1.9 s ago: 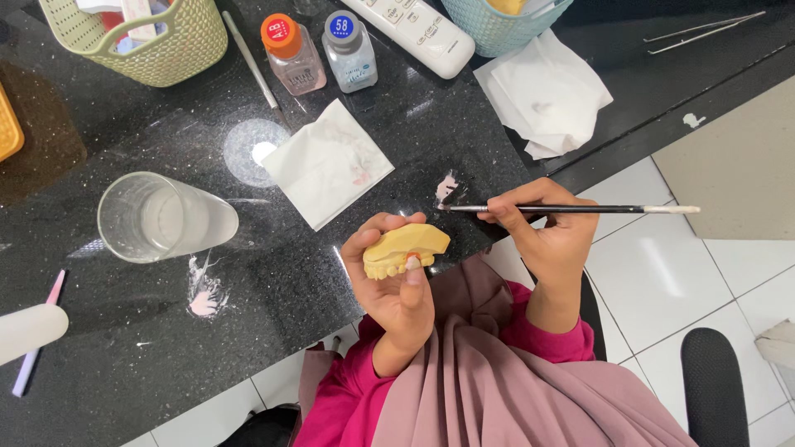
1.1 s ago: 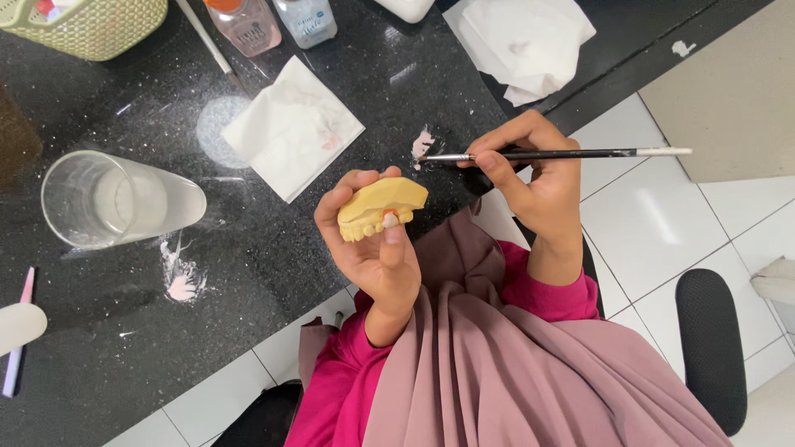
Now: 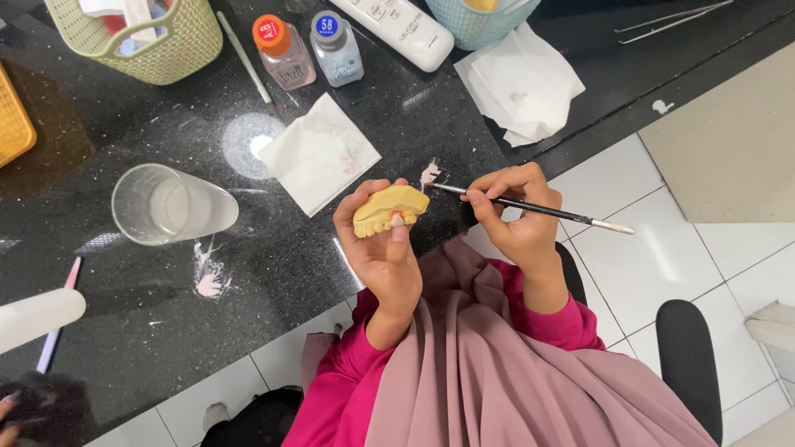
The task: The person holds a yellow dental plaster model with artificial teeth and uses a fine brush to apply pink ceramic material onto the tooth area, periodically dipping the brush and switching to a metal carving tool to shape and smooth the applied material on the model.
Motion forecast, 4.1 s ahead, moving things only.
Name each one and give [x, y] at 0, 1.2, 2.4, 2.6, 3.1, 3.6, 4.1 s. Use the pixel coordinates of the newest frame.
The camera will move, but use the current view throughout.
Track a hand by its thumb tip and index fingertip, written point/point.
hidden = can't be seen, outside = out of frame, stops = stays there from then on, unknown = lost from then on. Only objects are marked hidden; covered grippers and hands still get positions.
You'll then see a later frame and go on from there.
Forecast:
yellow dental plaster model with ceramic tooth: [390, 209] [412, 185] [408, 193] stops
fine black-handled brush: [530, 207] [571, 208] [528, 252] [526, 256] [533, 263] stops
left hand: [401, 222]/[363, 194] [420, 198]/[385, 170] [423, 204]/[379, 187] [422, 204]/[379, 187] [421, 208]/[378, 188] [423, 207]/[382, 193] [422, 209]/[382, 193]
right hand: [473, 190]/[496, 188] [528, 198]/[550, 179] [467, 222]/[490, 218] [465, 224]/[487, 223] [470, 231]/[490, 233] stops

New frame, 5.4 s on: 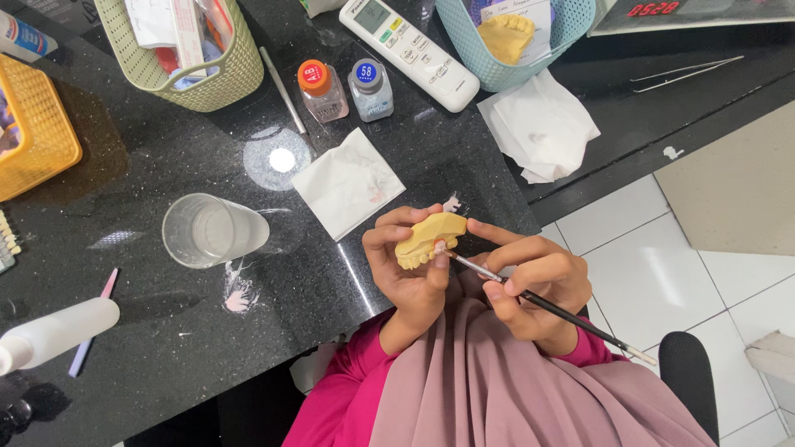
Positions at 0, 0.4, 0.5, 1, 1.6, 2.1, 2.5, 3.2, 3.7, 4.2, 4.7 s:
yellow dental plaster model with ceramic tooth: [429, 237] [425, 237] [405, 236] [408, 231] [413, 233] [423, 236] [428, 236] stops
fine black-handled brush: [550, 307] [556, 296] [575, 271] [561, 243] [543, 246] [546, 298] [534, 303] [522, 309] [534, 311] [535, 310] [541, 306]
left hand: [443, 245]/[407, 231] [436, 245]/[398, 230] [414, 243]/[377, 228] [418, 241]/[380, 225] [424, 242]/[386, 225] [437, 245]/[394, 233] [444, 246]/[398, 236] [445, 245]/[401, 237] stops
right hand: [491, 275]/[513, 276] [506, 269]/[527, 264] [520, 242]/[542, 234] [493, 215]/[511, 217] [477, 214]/[497, 215] [499, 266]/[524, 257] [481, 266]/[504, 262] [472, 267]/[489, 272] [479, 272]/[499, 270] [480, 276]/[502, 272] [486, 272]/[509, 268]

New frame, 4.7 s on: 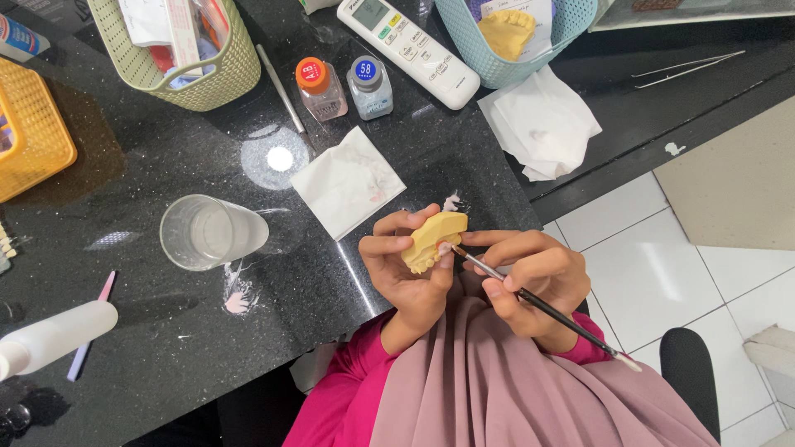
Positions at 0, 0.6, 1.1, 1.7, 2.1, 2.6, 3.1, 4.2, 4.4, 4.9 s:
yellow dental plaster model with ceramic tooth: [432, 238] [432, 238] [430, 236] [429, 235] [406, 233] [406, 233] [406, 232] [412, 232] [424, 231] [427, 231]
fine black-handled brush: [544, 307] [541, 311] [541, 313] [542, 311] [571, 282] [574, 198] [563, 196] [571, 178] [598, 200] [606, 226]
left hand: [450, 249]/[406, 239] [450, 248]/[409, 235] [442, 245]/[405, 227] [443, 249]/[406, 225] [416, 243]/[380, 225] [417, 243]/[380, 224] [417, 243]/[380, 224] [424, 244]/[387, 224] [438, 242]/[401, 222] [438, 243]/[405, 221]
right hand: [489, 273]/[512, 268] [481, 275]/[504, 273] [485, 280]/[509, 276] [479, 273]/[505, 272] [512, 239]/[542, 238] [505, 186]/[499, 195] [493, 185]/[492, 197] [520, 184]/[512, 202] [585, 199]/[554, 211] [589, 235]/[555, 230]

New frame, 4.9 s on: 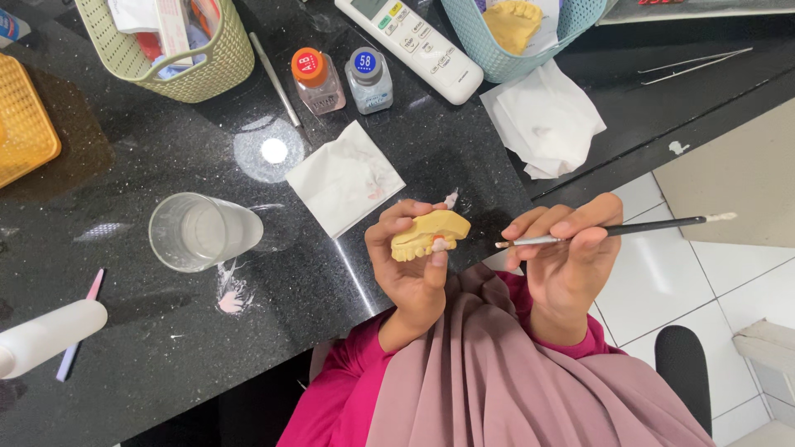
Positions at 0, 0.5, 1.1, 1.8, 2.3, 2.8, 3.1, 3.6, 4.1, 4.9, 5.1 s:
yellow dental plaster model with ceramic tooth: [430, 232] [437, 234] [441, 235] [440, 235] [438, 236] [439, 236] [438, 236] [437, 238] [410, 227] [389, 237] [404, 234]
fine black-handled brush: [615, 230] [589, 271] [582, 277] [572, 289] [570, 291] [569, 298] [569, 298] [568, 301] [578, 242] [472, 177] [470, 178]
left hand: [441, 245]/[407, 222] [449, 246]/[418, 219] [457, 246]/[426, 220] [452, 248]/[423, 218] [452, 250]/[423, 218] [452, 251]/[423, 219] [452, 251]/[423, 219] [454, 251]/[423, 223] [415, 241]/[386, 204] [397, 251]/[360, 217] [411, 249]/[377, 216]
right hand: [597, 239]/[560, 233] [512, 260]/[534, 248] [507, 260]/[527, 250] [493, 259]/[524, 251] [487, 264]/[516, 257] [479, 267]/[512, 260] [480, 268]/[511, 261] [485, 266]/[514, 261] [527, 212]/[548, 197] [488, 166]/[444, 155] [508, 159]/[460, 144]

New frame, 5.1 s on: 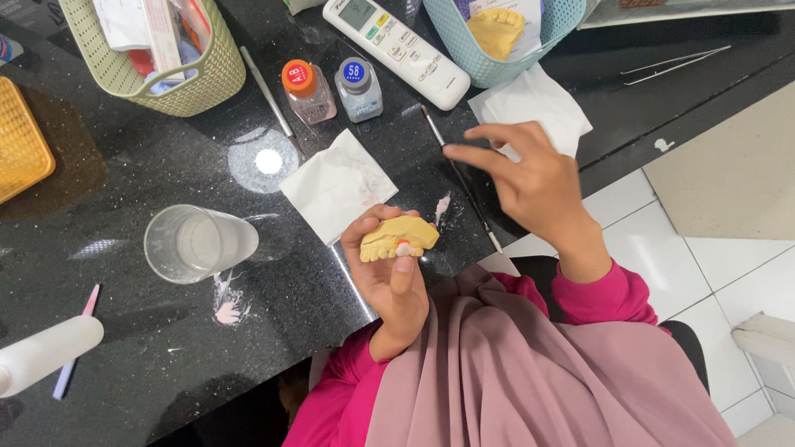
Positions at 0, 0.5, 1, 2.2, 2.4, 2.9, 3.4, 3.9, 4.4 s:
yellow dental plaster model with ceramic tooth: [399, 237] [434, 239] [463, 252] [453, 254] [453, 254] [449, 254] [451, 250] [446, 252] [445, 248]
crumpled white tissue: [532, 109] [580, 132] [542, 259] [506, 252] [506, 252] [501, 252] [508, 249] [499, 255] [502, 252]
left hand: [406, 252]/[372, 220] [444, 253]/[417, 219] [476, 265]/[447, 237] [472, 263]/[442, 234] [470, 263]/[443, 234] [468, 263]/[438, 234] [462, 266]/[433, 233] [466, 267]/[432, 234] [463, 259]/[432, 231]
right hand: [498, 161]/[451, 147] [554, 141]/[585, 136] [520, 257]/[538, 240] [502, 263]/[485, 248] [503, 261]/[484, 247] [502, 263]/[481, 248] [497, 258]/[509, 223] [494, 268]/[481, 258] [498, 266]/[494, 260]

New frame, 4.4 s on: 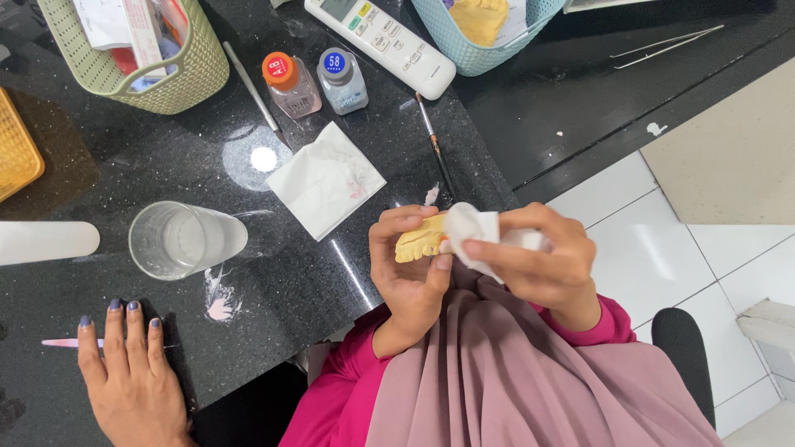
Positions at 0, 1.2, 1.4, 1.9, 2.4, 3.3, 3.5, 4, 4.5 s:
yellow dental plaster model with ceramic tooth: [430, 236] [401, 258] [394, 263] [392, 261] [440, 253] [443, 237] [438, 235] [434, 231] [436, 228]
crumpled white tissue: [487, 238] [509, 123] stops
silver metal carving knife: [256, 94] [256, 94] [256, 94] [402, 82] [569, 68] [569, 277] [565, 272] [555, 265] [559, 269]
left hand: [448, 247]/[416, 219] [410, 273]/[375, 241] [402, 278]/[367, 246] [401, 279]/[369, 240] [426, 269]/[429, 193] [439, 251]/[430, 200] [435, 252]/[423, 200] [434, 247]/[420, 196] [437, 243]/[421, 195]
right hand: [484, 253]/[479, 246] [311, 130]/[311, 128] [273, 124]/[284, 118] [212, 123]/[207, 115] [570, 0]/outside [502, 266]/[537, 247] [496, 259]/[532, 241] [489, 251]/[525, 236] [492, 252]/[523, 237]

